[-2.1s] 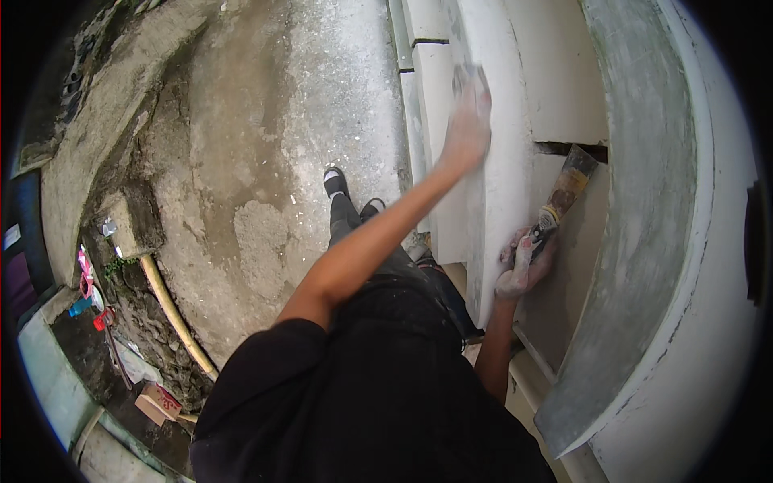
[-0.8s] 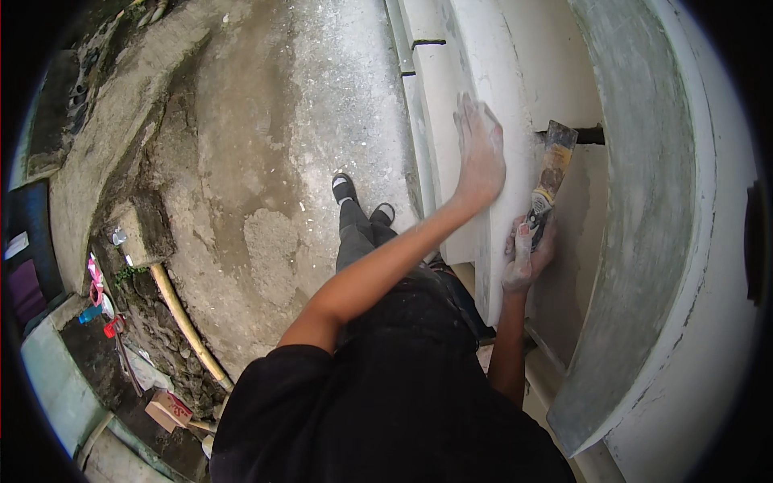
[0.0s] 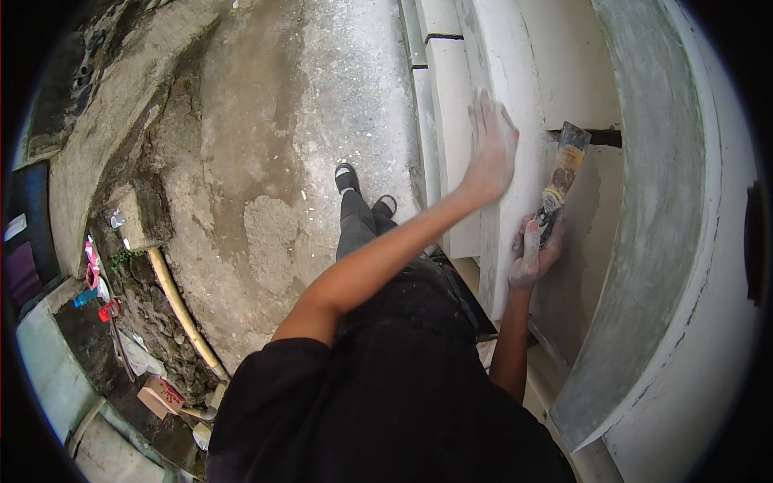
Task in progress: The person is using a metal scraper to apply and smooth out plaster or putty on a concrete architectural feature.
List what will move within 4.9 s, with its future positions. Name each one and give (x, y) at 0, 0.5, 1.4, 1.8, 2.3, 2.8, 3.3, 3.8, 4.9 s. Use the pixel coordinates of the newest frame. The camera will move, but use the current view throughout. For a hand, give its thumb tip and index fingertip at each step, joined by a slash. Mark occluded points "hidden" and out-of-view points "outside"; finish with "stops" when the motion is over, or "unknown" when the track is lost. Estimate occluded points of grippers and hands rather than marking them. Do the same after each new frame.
metal scraper with black and yellow handle: (559, 185) (558, 184) (567, 192) (567, 191) (569, 192) (560, 179) (563, 183) (563, 186) (475, 152)
curled white-backed sandpaper: (500, 115) (487, 59) (501, 162) (499, 124) (502, 96) outside outside hidden (421, 95)
left hand: (520, 135)/(481, 97) (506, 91)/(471, 59) (514, 183)/(485, 145) (514, 144)/(484, 109) (522, 106)/(486, 76) outside outside (459, 31)/(472, 34) (408, 107)/(433, 101)
right hand: (533, 222)/(543, 204) (532, 218)/(545, 198) (539, 222)/(551, 202) (538, 225)/(549, 204) (541, 227)/(554, 206) (534, 215)/(545, 192) (536, 215)/(548, 195) (541, 217)/(552, 198) (453, 167)/(471, 168)

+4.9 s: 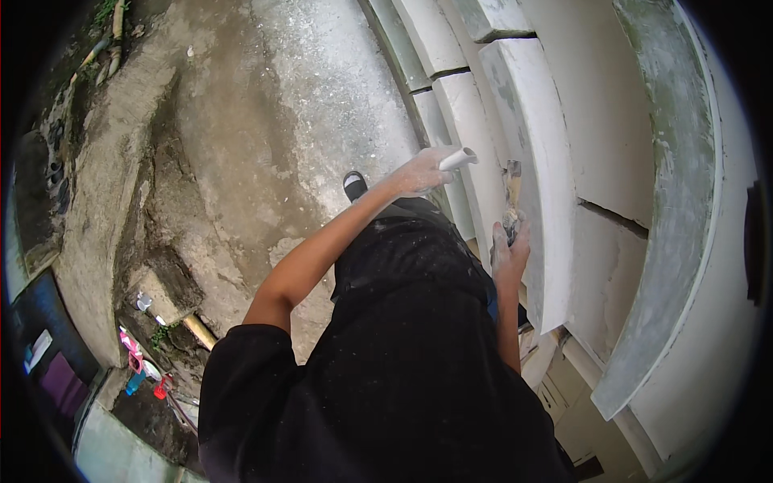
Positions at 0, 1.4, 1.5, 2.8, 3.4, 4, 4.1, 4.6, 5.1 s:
metal scraper with black and yellow handle: (512, 205) (500, 152) (496, 157) (505, 183) (495, 136) (498, 114) (492, 113) (497, 156) (499, 155)
curled white-backed sandpaper: (457, 158) (498, 147) (492, 151) (498, 192) (493, 134) (494, 111) (486, 110) (488, 161) (495, 161)
left hand: (451, 179)/(466, 159) (487, 172)/(501, 134) (477, 174)/(497, 137) (482, 204)/(511, 164) (479, 156)/(502, 128) (483, 140)/(503, 108) (476, 136)/(492, 104) (469, 175)/(498, 144) (481, 179)/(505, 143)
right hand: (498, 226)/(509, 218) (490, 171)/(502, 151) (485, 180)/(498, 158) (487, 208)/(494, 190) (484, 158)/(491, 138) (487, 138)/(489, 123) (474, 135)/(478, 119) (477, 175)/(485, 156) (485, 176)/(492, 160)

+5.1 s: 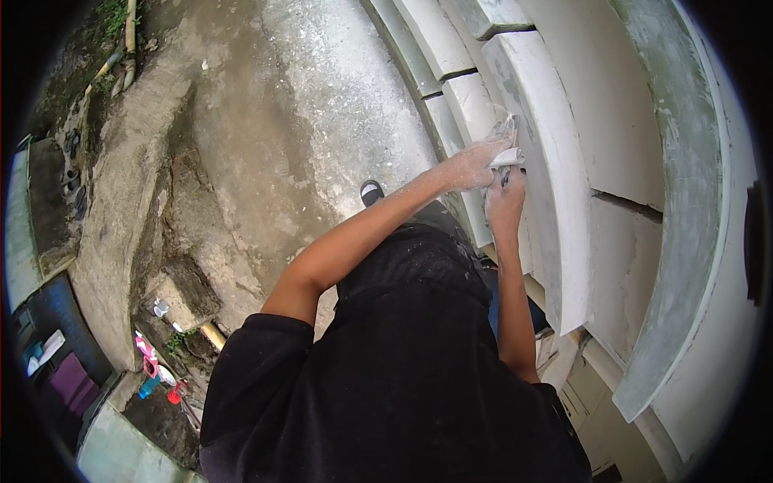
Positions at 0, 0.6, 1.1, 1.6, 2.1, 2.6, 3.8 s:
metal scraper with black and yellow handle: (510, 152) (515, 171) (507, 142) (511, 162) (505, 128) (509, 132) (502, 82)
curled white-backed sandpaper: (506, 158) (508, 182) (502, 151) (505, 173) (501, 139) (500, 140) (495, 92)
left hand: (493, 177)/(515, 140) (494, 194)/(514, 160) (487, 166)/(507, 138) (494, 183)/(513, 145) (491, 160)/(508, 126) (485, 154)/(505, 119) (487, 113)/(503, 75)
right hand: (497, 174)/(503, 158) (499, 194)/(504, 181) (493, 170)/(498, 156) (495, 175)/(499, 165) (491, 157)/(495, 145) (492, 163)/(494, 150) (485, 116)/(488, 105)

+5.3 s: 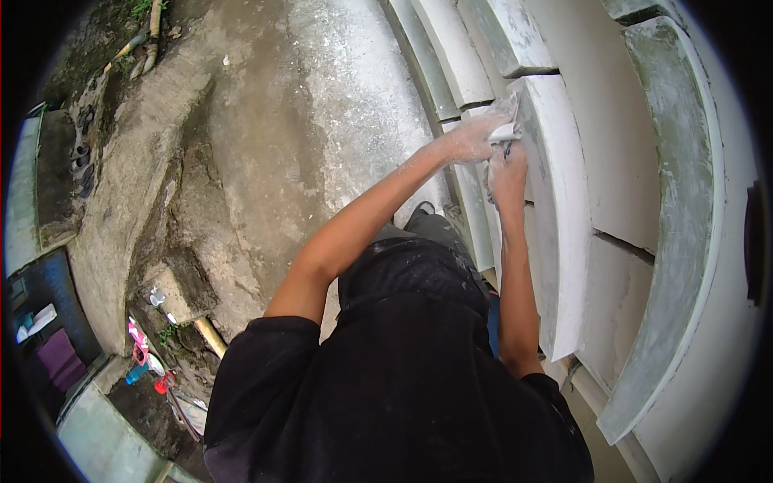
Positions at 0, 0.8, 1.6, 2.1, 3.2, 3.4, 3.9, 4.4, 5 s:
metal scraper with black and yellow handle: (512, 126) (514, 129) (510, 122) (509, 156) (523, 133) (524, 137) (534, 131) (527, 137) (514, 122)
curled white-backed sandpaper: (505, 133) (508, 136) (504, 121) (489, 125) (513, 132) (512, 140) (519, 142) (512, 140) (503, 127)
left hand: (499, 157)/(516, 121) (503, 154)/(519, 120) (494, 136)/(513, 108) (483, 158)/(499, 131) (489, 143)/(521, 111) (485, 152)/(522, 123) (494, 156)/(525, 125) (486, 153)/(519, 125) (481, 141)/(509, 107)
right hand: (497, 154)/(502, 139) (500, 152)/(503, 142) (495, 139)/(499, 130) (497, 178)/(505, 152) (515, 129)/(517, 125) (523, 128)/(518, 128) (535, 127)/(526, 123) (524, 126)/(522, 120) (511, 128)/(506, 119)

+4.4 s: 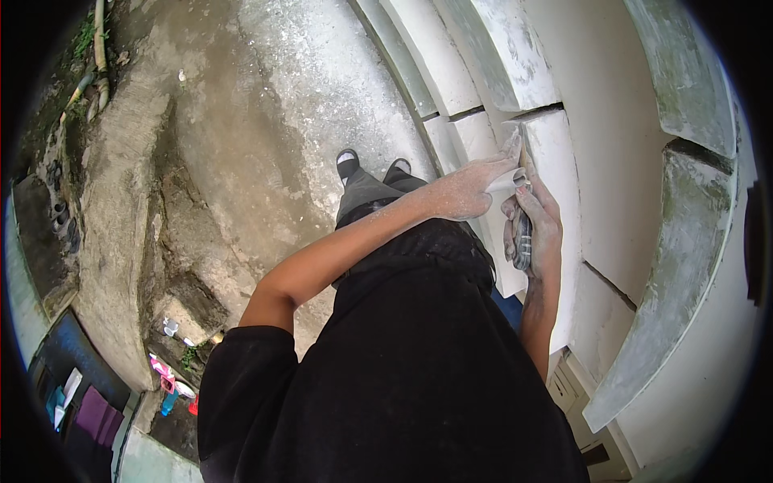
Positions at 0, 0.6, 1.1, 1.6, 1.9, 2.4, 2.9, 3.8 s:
metal scraper with black and yellow handle: (524, 191) (509, 156) (504, 154) (525, 159) (527, 144) (535, 115) (517, 143) (500, 148)
curled white-backed sandpaper: (507, 182) (496, 161) (492, 162) (479, 149) (498, 159) (501, 136) (488, 135) (476, 129)
left hand: (480, 199)/(514, 162) (474, 178)/(503, 138) (481, 182)/(505, 151) (452, 168)/(489, 131) (471, 163)/(515, 127) (473, 134)/(524, 110) (491, 166)/(497, 152) (505, 159)/(494, 153)
right hand: (523, 186)/(519, 163) (506, 165)/(499, 150) (498, 166)/(489, 164) (510, 177)/(525, 147) (522, 172)/(534, 144) (527, 149)/(540, 122) (516, 154)/(525, 135) (512, 142)/(526, 102)

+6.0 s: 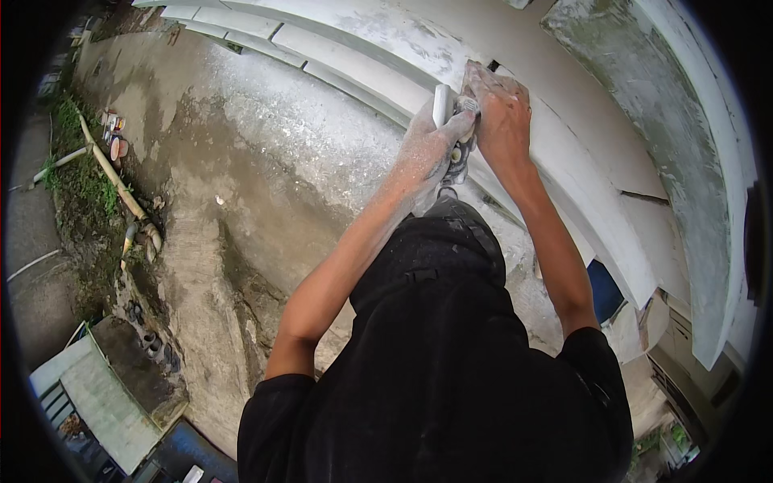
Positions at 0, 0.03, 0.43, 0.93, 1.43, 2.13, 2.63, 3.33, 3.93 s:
metal scraper with black and yellow handle: (463, 127) (463, 128) (457, 122) (465, 111) (451, 123) (452, 116) (449, 110) (428, 133) (531, 210)
curled white-backed sandpaper: (442, 105) (442, 110) (434, 107) (445, 90) (428, 102) (430, 91) (430, 82) (401, 145) (478, 195)
small gray sandpaper piece: (472, 69) (470, 75) (467, 74) (473, 59) (464, 72) (462, 65) (466, 55) (497, 139) (478, 165)
left hand: (468, 121)/(464, 123) (470, 122)/(465, 125) (467, 115)/(460, 123) (472, 101)/(468, 108) (459, 112)/(457, 118) (460, 102)/(456, 116) (461, 95)/(456, 101) (431, 148)/(427, 140) (468, 207)/(480, 159)
right hand: (478, 106)/(473, 73) (479, 109)/(474, 76) (479, 102)/(469, 70) (483, 96)/(474, 65) (475, 109)/(464, 82) (473, 97)/(463, 74) (476, 98)/(467, 79) (479, 164)/(500, 130) (528, 223)/(541, 189)

